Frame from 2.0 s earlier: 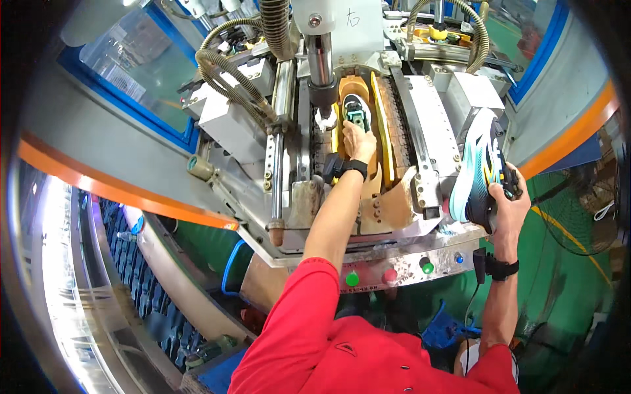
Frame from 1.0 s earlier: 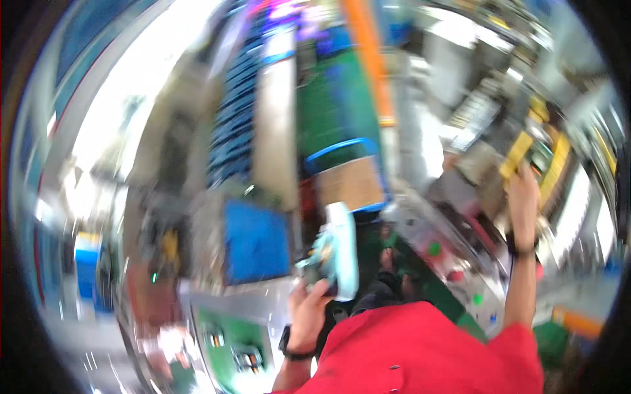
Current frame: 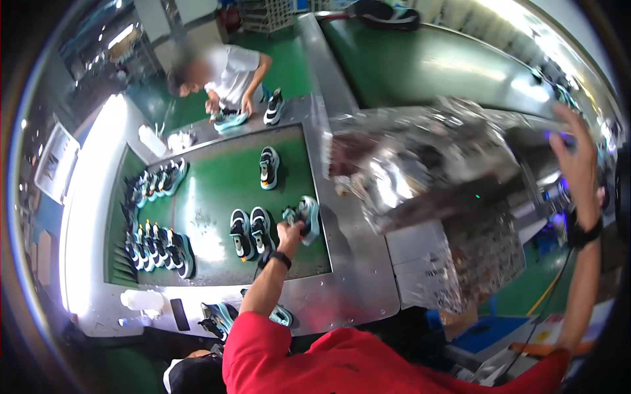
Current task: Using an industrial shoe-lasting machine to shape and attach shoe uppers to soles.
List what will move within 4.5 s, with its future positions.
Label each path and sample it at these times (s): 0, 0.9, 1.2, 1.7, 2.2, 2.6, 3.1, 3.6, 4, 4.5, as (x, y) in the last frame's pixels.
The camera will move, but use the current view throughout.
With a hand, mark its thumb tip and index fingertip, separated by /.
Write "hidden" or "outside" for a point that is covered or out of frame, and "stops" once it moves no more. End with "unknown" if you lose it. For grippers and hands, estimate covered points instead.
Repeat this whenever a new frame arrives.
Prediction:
black and turquoise sneaker: (304, 220) (277, 166) stops
black and turquoise sneaker: (383, 14) (423, 23) (444, 33) outside outside hidden outside outside outside hidden
black and turquoise sneaker: hidden hidden hidden hidden hidden outside outside outside (363, 393) (262, 266)
left hand: (302, 222)/(300, 225) (302, 188)/(286, 178) (361, 271)/(366, 266) (490, 358)/(490, 379) outside outside outside outside (349, 380)/(349, 373) (263, 265)/(257, 259)
right hand: (560, 136)/(560, 107) (427, 31)/(433, 22) (464, 35)/(467, 23) (531, 383)/(541, 371) outside unknown

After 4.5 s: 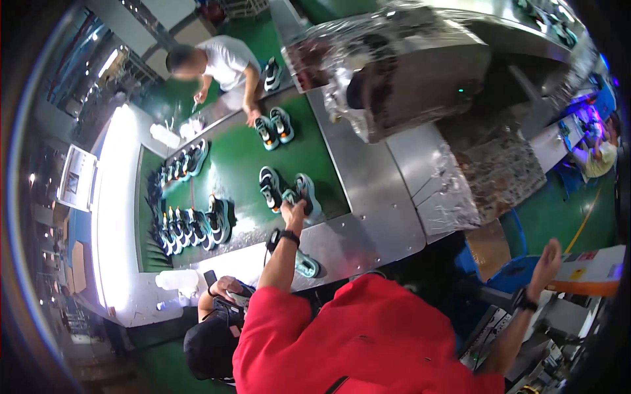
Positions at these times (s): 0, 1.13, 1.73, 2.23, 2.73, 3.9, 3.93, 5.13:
black and turquoise sneaker: (305, 196) (287, 191) stops
black and turquoise sneaker: outside outside outside outside (534, 9) (578, 214) (572, 227) outside
left hand: (305, 201)/(298, 198) (229, 34)/(225, 41) (506, 9)/outside (490, 1)/outside (511, 7)/outside (508, 197)/(506, 173) (512, 201)/(509, 177) outside/(514, 391)
right hand: (547, 249)/(552, 243) (525, 159)/(525, 161) (527, 165)/(533, 162) (529, 166)/(534, 161) (534, 161)/(543, 155) (538, 196)/(558, 186) (539, 214)/(561, 202) outside

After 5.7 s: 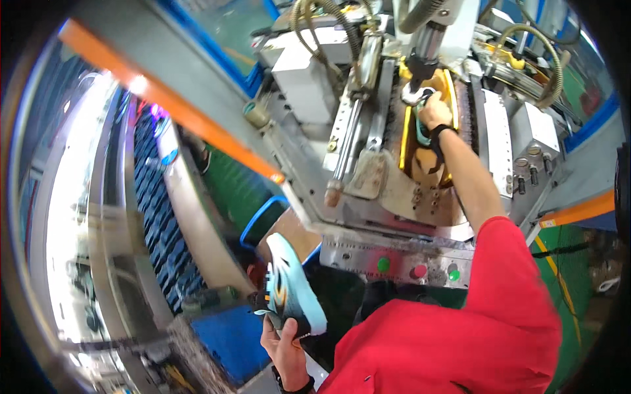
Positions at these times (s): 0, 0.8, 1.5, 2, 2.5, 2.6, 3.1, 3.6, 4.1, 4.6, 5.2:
black and turquoise sneaker: (426, 113) (425, 149) hidden hidden hidden hidden hidden hidden hidden hidden hidden
black and turquoise sneaker: (291, 288) outside outside outside outside stops
black and turquoise sneaker: hidden outside outside outside hidden hidden (374, 356) (547, 232) (564, 172) (461, 126) (478, 134)
black and turquoise sneaker: hidden hidden hidden hidden hidden hidden hidden (494, 143) (477, 136) (354, 284) (344, 376)
left hand: (295, 320)/(282, 304) (319, 390)/(320, 389) outside outside outside outside/(246, 385) (366, 360)/(364, 328) (495, 163)/(470, 149) (472, 136)/(467, 136) (341, 324)/(326, 301) (346, 378)/(345, 374)
right hand: (425, 107)/(435, 99) (325, 230)/(320, 223) unknown

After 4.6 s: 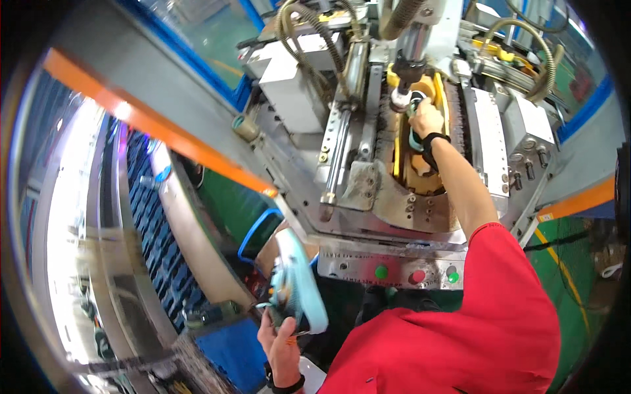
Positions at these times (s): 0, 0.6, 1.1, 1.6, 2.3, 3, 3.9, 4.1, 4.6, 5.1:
black and turquoise sneaker: (418, 120) (429, 128) hidden hidden hidden hidden hidden hidden hidden hidden
black and turquoise sneaker: (295, 284) (315, 367) outside outside hidden hidden hidden hidden hidden outside
black and turquoise sneaker: hidden (133, 382) (133, 382) (124, 369) (120, 387) (439, 284) (566, 177) (520, 124) (460, 123) (467, 126)
black and turquoise sneaker: hidden hidden hidden hidden hidden hidden (469, 124) (481, 164) (333, 314) (357, 357)
left hand: (291, 319)/(280, 299) (319, 371)/(319, 367) outside outside outside (449, 323)/(435, 289) (471, 127)/(460, 121) (472, 175)/(466, 166) (342, 343)/(323, 329) (364, 367)/(356, 362)
right hand: (416, 115)/(428, 102) (371, 248)/(368, 246) (175, 330)/(162, 331) outside unknown

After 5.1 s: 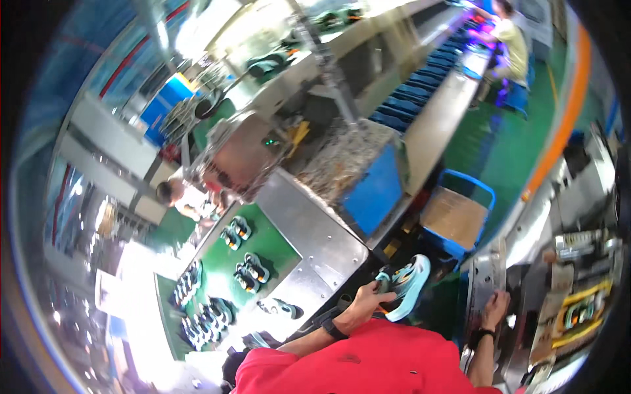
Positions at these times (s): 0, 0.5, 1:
black and turquoise sneaker: (402, 287) (294, 250) (250, 219)
left hand: (394, 296)/(392, 288) (295, 255)/(294, 254) (257, 222)/(249, 225)
right hand: (494, 297)/(497, 292) (371, 84)/(368, 75) (307, 42)/(293, 29)

